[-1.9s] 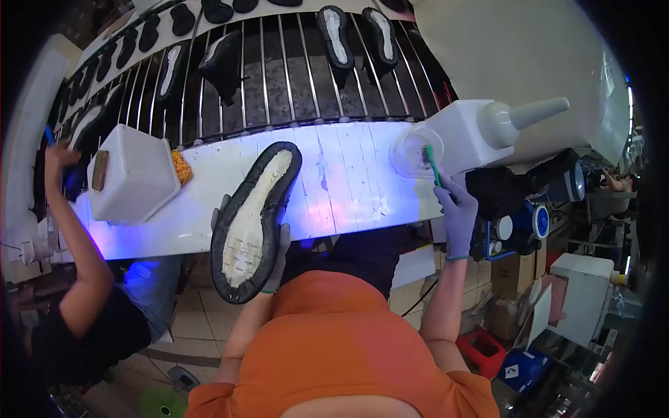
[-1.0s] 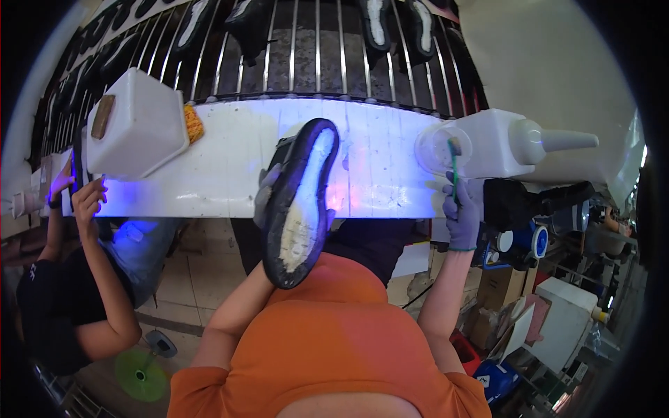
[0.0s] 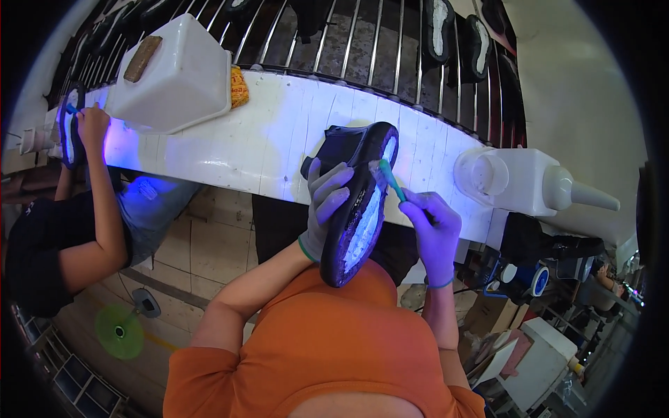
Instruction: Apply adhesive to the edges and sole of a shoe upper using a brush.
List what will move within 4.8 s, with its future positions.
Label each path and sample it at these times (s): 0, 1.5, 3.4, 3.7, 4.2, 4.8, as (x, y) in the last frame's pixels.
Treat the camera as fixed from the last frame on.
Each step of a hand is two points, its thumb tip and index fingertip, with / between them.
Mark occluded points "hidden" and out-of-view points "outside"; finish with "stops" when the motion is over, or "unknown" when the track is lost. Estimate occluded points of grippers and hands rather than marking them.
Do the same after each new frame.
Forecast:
green toothbrush: (393, 183) (372, 245) (429, 182) (486, 189) (479, 197) (427, 232)
black ankle boot upper: (355, 201) (354, 199) (354, 142) (318, 128) (312, 159) (380, 177)
left hand: (378, 201)/(346, 192) (371, 202)/(352, 170) (335, 183)/(368, 139) (314, 174)/(319, 129) (280, 125)/(325, 127) (367, 142)/(379, 133)
right hand: (402, 205)/(405, 191) (391, 259)/(392, 239) (478, 200)/(477, 182) (487, 208)/(492, 207) (485, 205)/(474, 200) (449, 250)/(451, 228)

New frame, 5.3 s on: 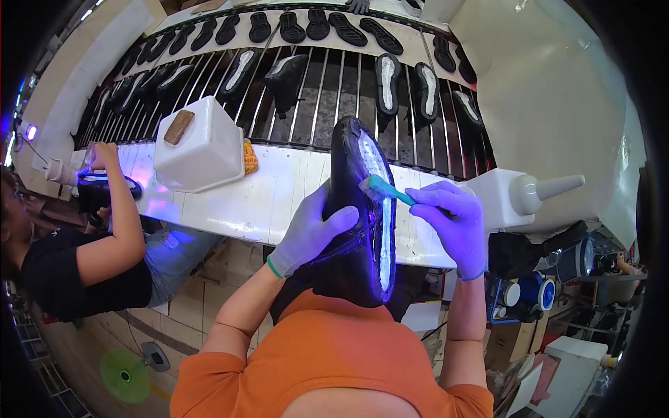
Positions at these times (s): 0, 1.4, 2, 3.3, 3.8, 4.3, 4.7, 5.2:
green toothbrush: (395, 194) (387, 233) (385, 226) (378, 244) (384, 251) (404, 224) (388, 227) (375, 224)
black ankle boot upper: (358, 214) (349, 217) (347, 217) (340, 270) (337, 277) (349, 240) (336, 223) (334, 215)
left hand: (357, 210)/(358, 180) (341, 197)/(347, 200) (333, 184)/(351, 185) (378, 273)/(392, 265) (382, 264)/(388, 273) (354, 193)/(379, 202) (329, 171)/(351, 181) (323, 173)/(344, 185)
right hand: (414, 212)/(411, 192) (412, 237)/(404, 222) (411, 234)/(404, 218) (399, 241)/(384, 228) (403, 242)/(389, 231) (427, 225)/(415, 209) (414, 229)/(401, 214) (405, 226)/(394, 211)

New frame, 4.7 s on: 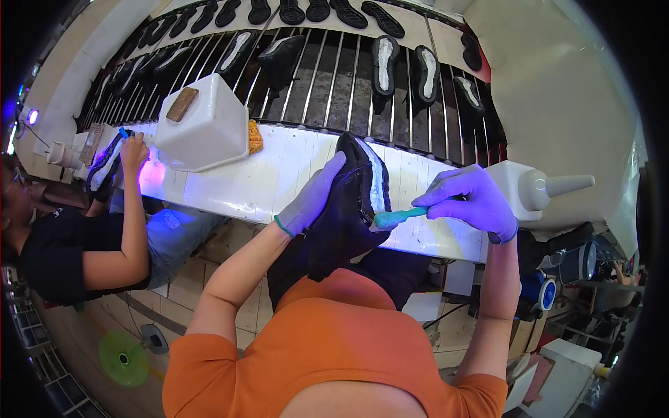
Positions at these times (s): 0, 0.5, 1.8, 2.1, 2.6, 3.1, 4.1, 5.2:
green toothbrush: (403, 215) (390, 211) (405, 202) (407, 206) (404, 204) (404, 203) (438, 111) (465, 154)
black ankle boot upper: (347, 209) (346, 201) (316, 153) (326, 79) (321, 57) stops
black ankle boot upper: (424, 77) (424, 77) (424, 77) (424, 77) (424, 77) (424, 77) (424, 77) (344, 177)
left hand: (342, 155)/(364, 167) (336, 156)/(356, 170) (317, 192)/(311, 145) (328, 106)/(319, 69) (334, 149)/(321, 122) (343, 94)/(316, 74) (323, 137)/(308, 116) (358, 189)/(351, 166)
right hand: (429, 219)/(417, 202) (421, 215)/(410, 199) (407, 215)/(395, 215) (408, 217)/(395, 218) (407, 214)/(392, 211) (408, 218)/(392, 211) (421, 119)/(422, 120) (465, 164)/(445, 152)

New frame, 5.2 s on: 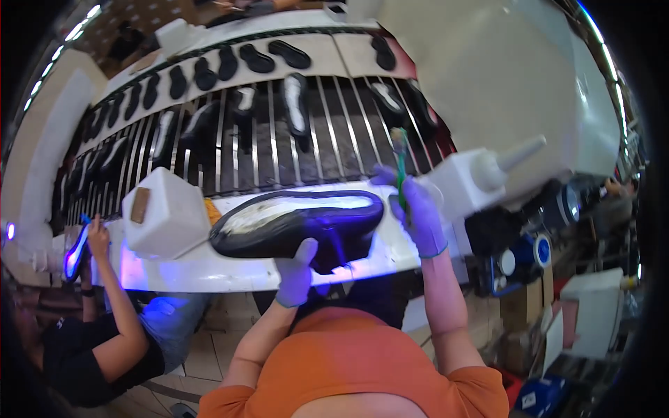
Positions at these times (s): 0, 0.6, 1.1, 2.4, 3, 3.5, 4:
green toothbrush: (401, 172) (431, 216) (436, 224) (351, 253) (356, 222) (348, 277) (348, 305)
black ankle boot upper: (301, 228) (294, 270) (299, 275) (334, 277) (338, 278) (337, 273) (341, 272)
left hand: (311, 241)/(299, 221) (321, 276)/(303, 251) (331, 277)/(313, 247) (347, 273)/(309, 262) (348, 272)/(316, 263) (340, 267)/(313, 255) (346, 283)/(323, 247)
right hand: (403, 183)/(382, 177) (437, 229)/(443, 223) (440, 233)/(433, 230) (366, 265)/(365, 257) (370, 235)/(371, 232) (366, 286)/(362, 276) (364, 309)/(355, 291)

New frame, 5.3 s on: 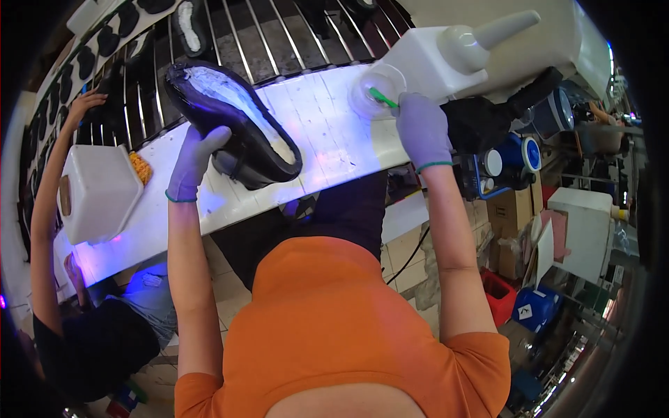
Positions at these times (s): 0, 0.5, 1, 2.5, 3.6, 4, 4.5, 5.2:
green toothbrush: (385, 100) (401, 117) stops
black ankle boot upper: (238, 123) (260, 145) (258, 143) (259, 141) (267, 138) (264, 139) stops
left hand: (227, 131)/(230, 116) (244, 116)/(247, 125) (244, 117)/(247, 125) (244, 117)/(247, 125) (247, 115)/(250, 125) (250, 113)/(253, 122) (252, 114)/(255, 125) (245, 118)/(248, 128)
right hand: (396, 112)/(405, 107) (371, 186)/(365, 194) (379, 206)/(380, 191) (386, 207)/(387, 203) (433, 191)/(424, 191) (415, 198)/(400, 206) (440, 206)/(428, 202) (335, 190)/(326, 200)

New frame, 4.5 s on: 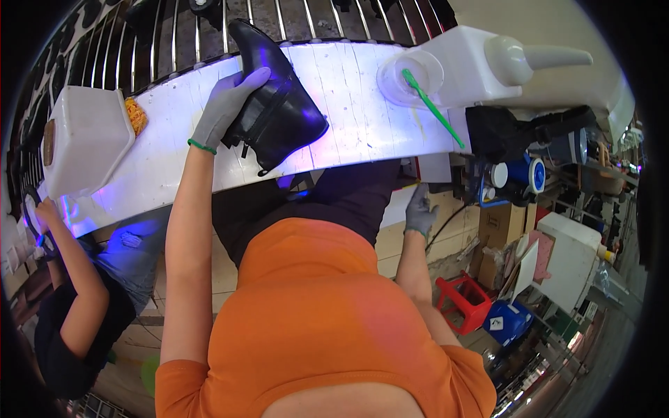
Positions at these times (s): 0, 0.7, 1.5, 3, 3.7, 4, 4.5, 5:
green toothbrush: (432, 108) (432, 108) (432, 108) (408, 95) (309, 125) (303, 78) (298, 14) (318, 108)
black ankle boot upper: (275, 101) (269, 101) (265, 103) (236, 132) (260, 144) (267, 145) (276, 138) (263, 146)
left hand: (269, 70)/(268, 83) (259, 73)/(259, 85) (253, 73)/(256, 86) (195, 109)/(232, 99) (208, 117)/(252, 93) (247, 148)/(269, 91) (271, 147)/(273, 85) (231, 118)/(268, 90)
right hand: (438, 202)/(427, 196) (337, 167)/(326, 175) (328, 166)/(310, 171) (422, 109)/(420, 105) (358, 136)/(347, 108) (350, 94)/(343, 71) (358, 34)/(356, 17) (375, 107)/(360, 78)

